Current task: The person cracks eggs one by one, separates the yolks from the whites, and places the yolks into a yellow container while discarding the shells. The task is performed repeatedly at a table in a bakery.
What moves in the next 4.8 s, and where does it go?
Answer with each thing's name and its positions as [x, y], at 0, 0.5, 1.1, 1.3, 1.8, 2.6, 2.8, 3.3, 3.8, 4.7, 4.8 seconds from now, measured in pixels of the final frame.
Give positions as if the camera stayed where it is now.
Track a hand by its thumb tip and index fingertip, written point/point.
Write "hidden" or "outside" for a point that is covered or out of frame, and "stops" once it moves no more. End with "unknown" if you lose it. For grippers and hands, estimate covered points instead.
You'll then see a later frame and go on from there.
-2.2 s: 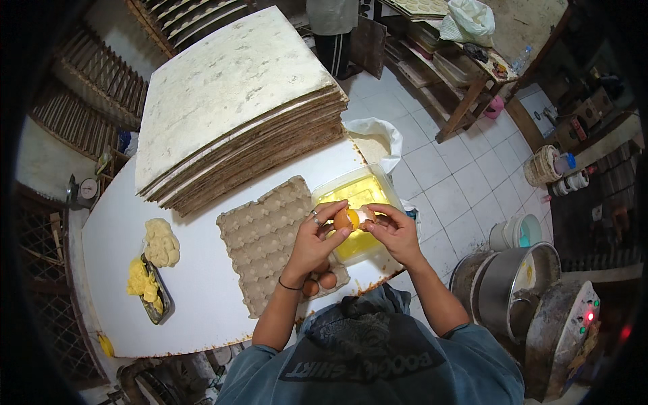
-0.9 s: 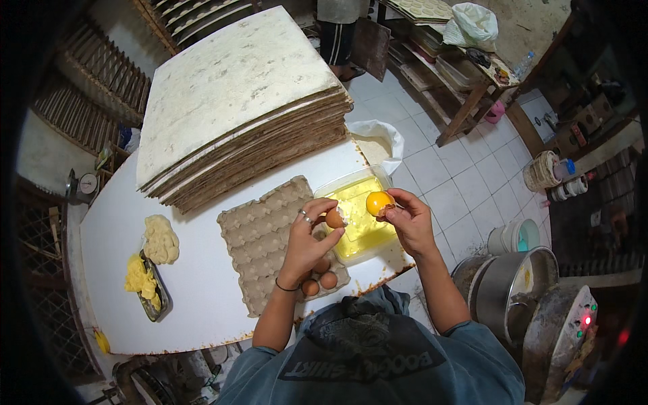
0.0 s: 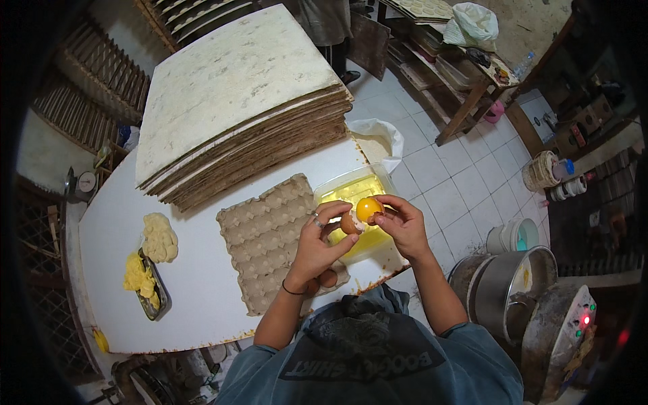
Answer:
brown eggshell half: [351, 222] [350, 222] [348, 222] [345, 224] [339, 218] [349, 209] [351, 209] [345, 210] [337, 211] [342, 226] [351, 228]
brown eggshell half: [370, 211] [369, 214] [372, 206] [382, 205] [376, 215] [381, 210] [376, 212] [379, 208] [390, 203] hidden hidden
left hand: [356, 237]/[350, 207] [352, 237]/[350, 207] [347, 238]/[344, 209] [340, 238]/[339, 209] [332, 235]/[332, 202] [345, 227]/[339, 193] [345, 225]/[342, 192] [337, 222]/[340, 191] [326, 224]/[336, 192] [334, 237]/[341, 210] [343, 239]/[349, 211]
right hand: [377, 219]/[376, 197] [377, 222]/[371, 204] [381, 216]/[378, 201] [389, 214]/[386, 196] [383, 227]/[384, 206] [381, 225]/[387, 201] [380, 223]/[382, 203] [385, 221]/[384, 201] [395, 215]/[395, 195] [421, 232]/[431, 219] [424, 246]/[435, 235]

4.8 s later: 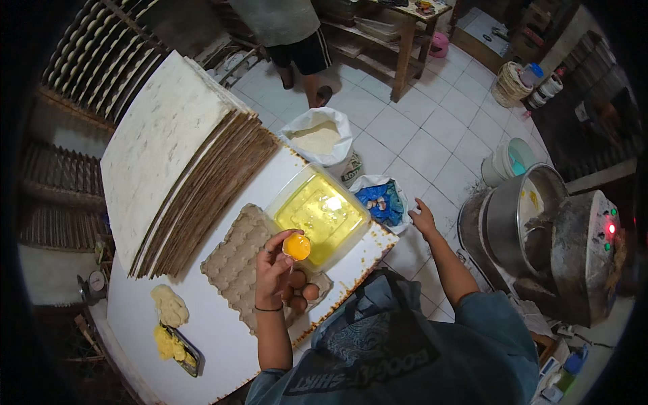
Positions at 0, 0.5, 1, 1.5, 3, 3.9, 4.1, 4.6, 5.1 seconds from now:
brown eggshell half: [297, 247] [430, 210] [544, 215] [543, 211] hidden hidden hidden hidden hidden
brown egg: [297, 278] hidden hidden hidden [294, 285] [282, 284] [301, 257] [331, 236] [333, 239]
left hand: [292, 261]/[289, 231] [426, 219]/[430, 193] [541, 218]/[547, 213] [542, 216]/[545, 205] [300, 289]/[288, 278] [298, 289]/[289, 281] [297, 290]/[287, 282] stops
right hand: [409, 214]/[416, 199] [448, 305]/[446, 306] [478, 306]/[474, 305] [480, 304]/[475, 304] [307, 282]/[302, 277] [300, 281]/[289, 270] [314, 262]/[302, 238] [342, 238]/[334, 218] [341, 242]/[335, 223]

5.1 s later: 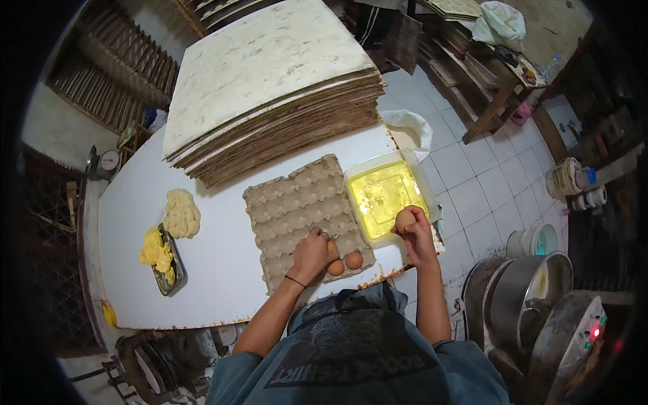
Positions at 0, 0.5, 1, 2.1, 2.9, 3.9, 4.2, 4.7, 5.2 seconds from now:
brown egg: [330, 247] [331, 248] [328, 252] [382, 211] [381, 212] [387, 213] [384, 212] [391, 214] [394, 214]
left hand: [332, 251]/[327, 245] [337, 250]/[326, 242] [334, 256]/[323, 247] [379, 193]/[385, 198] [376, 197]/[384, 198] [382, 199]/[390, 200] [379, 197]/[387, 199] [386, 200]/[393, 202] [392, 202]/[395, 203]
right hand: [406, 227]/[406, 209] [402, 231]/[402, 213] [402, 233]/[400, 215] [419, 211]/[420, 198] [421, 207]/[415, 198] [420, 206]/[410, 203] [425, 206]/[415, 202] [425, 211]/[413, 206] [417, 212]/[413, 205]

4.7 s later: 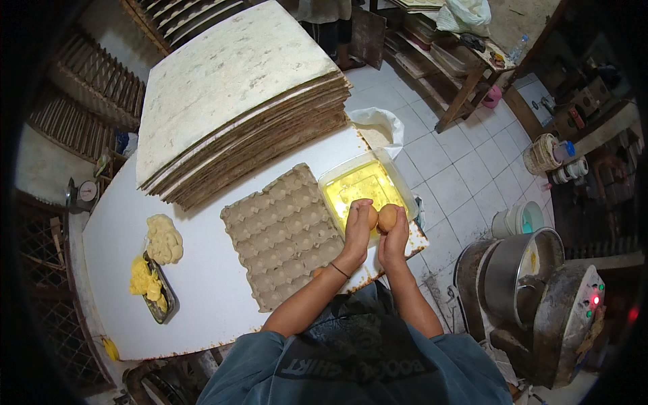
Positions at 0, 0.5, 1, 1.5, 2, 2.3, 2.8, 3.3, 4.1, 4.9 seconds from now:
brown egg: [388, 218] [386, 216] [390, 218] [393, 219] [393, 217] [386, 218] [372, 223] [371, 216] [371, 203] [374, 195]
brown egg: [370, 217] [373, 217] [369, 218] [367, 218] [296, 247] [313, 260] stops
left hand: [363, 203]/[370, 204] [369, 204]/[373, 204] [363, 205]/[369, 205] [363, 205]/[370, 205] [308, 248]/[299, 234] [325, 264]/[319, 251] [375, 229]/[371, 210] [370, 224]/[370, 207] [370, 207]/[368, 192] [360, 182]/[363, 172]
right hand: [404, 209]/[391, 206] [396, 211]/[391, 204] [403, 210]/[392, 203] [407, 210]/[392, 206] [396, 218]/[393, 205] [393, 219]/[385, 207] [377, 227]/[375, 210] [376, 223]/[376, 205] [380, 210]/[377, 192] [378, 206]/[379, 185]

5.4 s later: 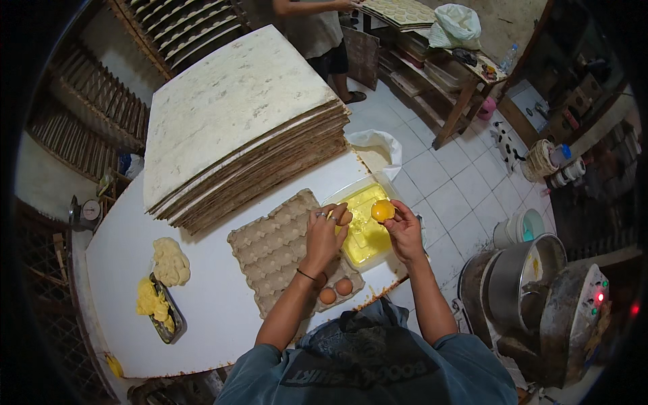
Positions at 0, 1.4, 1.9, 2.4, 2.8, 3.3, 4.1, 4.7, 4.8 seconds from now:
brown egg: [383, 211] [380, 217] [383, 216] [375, 217] [371, 220] [372, 221] [419, 203] [558, 263] [561, 259]
brown eggshell half: [343, 216] [360, 227] [353, 228] [350, 228] [353, 227] [348, 225] [352, 226] [443, 229] [445, 226]
left hand: [346, 227]/[345, 205] [362, 240]/[365, 215] [354, 242]/[353, 215] [353, 242]/[350, 213] [355, 241]/[352, 212] [352, 238]/[350, 211] [358, 238]/[355, 216] [443, 234]/[440, 218] [448, 231]/[445, 214]
right hand: [386, 222]/[389, 200] [385, 230]/[384, 208] [386, 226]/[377, 209] [380, 230]/[377, 208] [375, 235]/[376, 213] [375, 235]/[379, 212] [423, 219]/[430, 196] [557, 262]/[561, 258] [561, 260]/[563, 256]

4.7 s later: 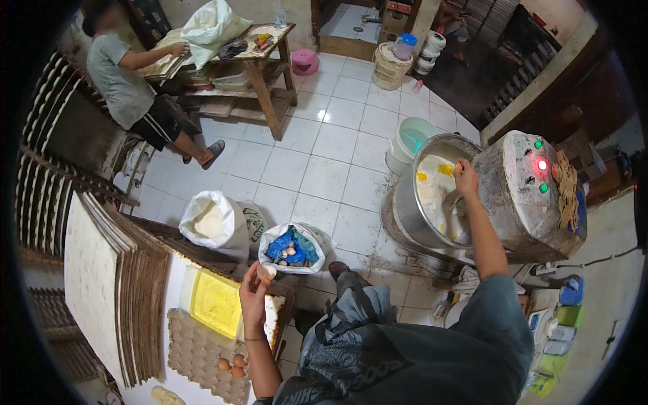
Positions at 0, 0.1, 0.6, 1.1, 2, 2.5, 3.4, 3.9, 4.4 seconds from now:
brown egg: [458, 168] [460, 158] [463, 162] [326, 238] hidden hidden hidden hidden hidden
brown eggshell half: [266, 271] [274, 259] hidden hidden hidden hidden hidden hidden hidden
brown egg: [224, 364] [224, 364] [224, 364] [224, 364] [228, 359] [227, 358] [213, 320] [212, 315] [210, 323]
brown egg: [239, 360] [239, 360] [239, 360] [239, 360] [239, 362] [237, 363] [203, 315] [197, 298] [207, 302]
left hand: [267, 279]/[258, 263] [278, 263]/[268, 248] [277, 257]/[264, 245] [259, 259]/[247, 248] [239, 367]/[233, 355] [233, 360]/[228, 356] [198, 316]/[205, 311] [199, 316]/[203, 307] [199, 323]/[201, 314]
right hand: [456, 168]/[458, 159] [461, 159]/[461, 152] [460, 164]/[462, 154] [327, 239]/[321, 228] [250, 360]/[244, 359] [245, 361]/[235, 359] [206, 310]/[203, 295] [200, 289]/[194, 284] [206, 293]/[201, 293]

